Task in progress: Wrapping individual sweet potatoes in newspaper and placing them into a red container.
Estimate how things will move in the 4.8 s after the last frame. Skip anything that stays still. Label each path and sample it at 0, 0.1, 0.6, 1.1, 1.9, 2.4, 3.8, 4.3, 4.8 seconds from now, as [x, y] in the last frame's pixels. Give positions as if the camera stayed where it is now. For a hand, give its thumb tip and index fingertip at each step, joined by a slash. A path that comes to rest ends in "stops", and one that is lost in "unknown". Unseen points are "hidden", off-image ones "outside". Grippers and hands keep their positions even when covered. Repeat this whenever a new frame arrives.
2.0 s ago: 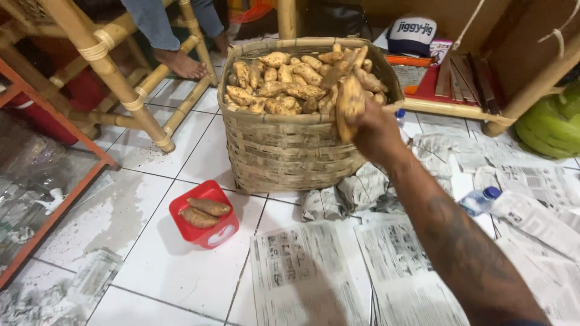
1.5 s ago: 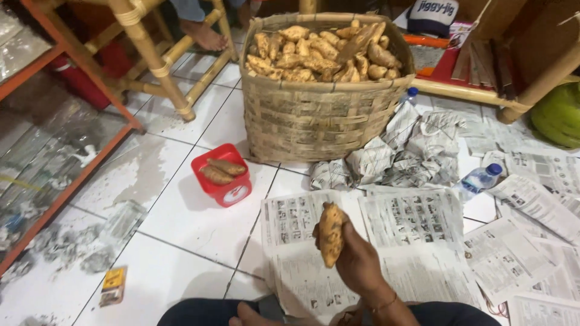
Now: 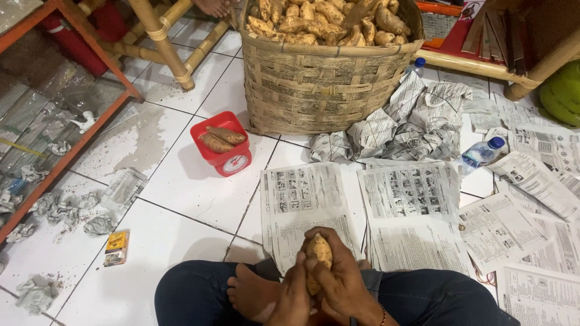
tan sweet potato with dark spots: [318, 260] [319, 260] [316, 268] [311, 277] [313, 286] [309, 282] [304, 281] [305, 285] [304, 288]
left hand: [302, 262]/[309, 258] [310, 271]/[315, 259] [299, 265]/[317, 267] [301, 268]/[315, 277] [301, 271]/[317, 274] [303, 282]/[320, 261] [290, 276]/[310, 273] unknown
right hand: [311, 264]/[305, 236] [318, 250]/[306, 244] [324, 269]/[300, 243] [320, 271]/[295, 266] [318, 263]/[294, 273] [320, 273]/[289, 260] [321, 287]/[288, 268] [319, 286]/[289, 266] [327, 253]/[290, 264]

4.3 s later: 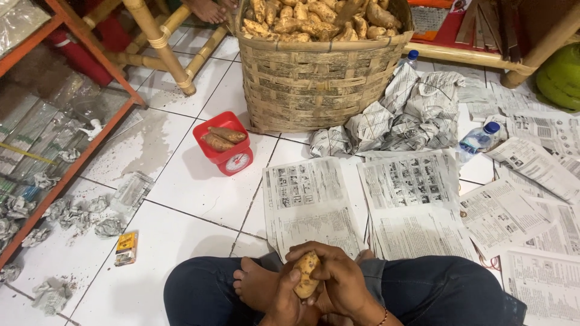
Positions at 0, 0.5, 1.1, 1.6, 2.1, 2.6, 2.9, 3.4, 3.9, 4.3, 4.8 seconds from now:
tan sweet potato with dark spots: [306, 274] [305, 277] [304, 270] [303, 271] [307, 278] [306, 272] [312, 273] [299, 247] [301, 258] [304, 266] [304, 269]
right hand: [320, 275]/[290, 258] [327, 243]/[291, 255] [315, 271]/[294, 246] [317, 265]/[294, 253] [326, 251]/[300, 258] [313, 254]/[299, 249] [331, 241]/[309, 250] [314, 270]/[313, 250] [318, 268]/[306, 228] [313, 276]/[286, 244] [316, 274]/[287, 249]

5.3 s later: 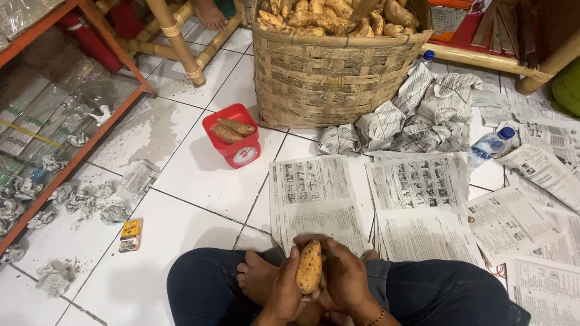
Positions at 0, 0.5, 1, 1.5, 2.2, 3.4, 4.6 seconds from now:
left hand: [291, 249]/[326, 249] [296, 253]/[318, 259] [305, 260]/[322, 254] [306, 262]/[322, 245] [317, 277]/[326, 248] [296, 250]/[322, 255] [294, 253]/[324, 268]
right hand: [330, 244]/[301, 238] [318, 264]/[300, 239] [338, 234]/[307, 249] [327, 265]/[300, 242] [332, 254]/[302, 243] [322, 239]/[304, 251] [322, 241]/[319, 240]

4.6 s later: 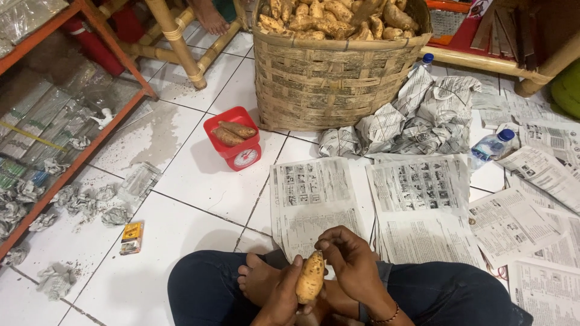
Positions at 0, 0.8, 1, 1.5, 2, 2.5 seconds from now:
tan sweet potato with dark spots: [310, 277] [310, 275] [310, 271] [304, 274] [297, 247] [272, 195]
left hand: [296, 256]/[325, 272] [298, 257]/[318, 260] [301, 263]/[319, 266] [290, 253]/[320, 255] [280, 254]/[290, 251] [229, 243]/[220, 247]
right hand: [323, 245]/[320, 244] [319, 240]/[303, 258] [320, 232]/[302, 255] [311, 249]/[300, 254] [288, 266]/[293, 235] [264, 211]/[275, 185]

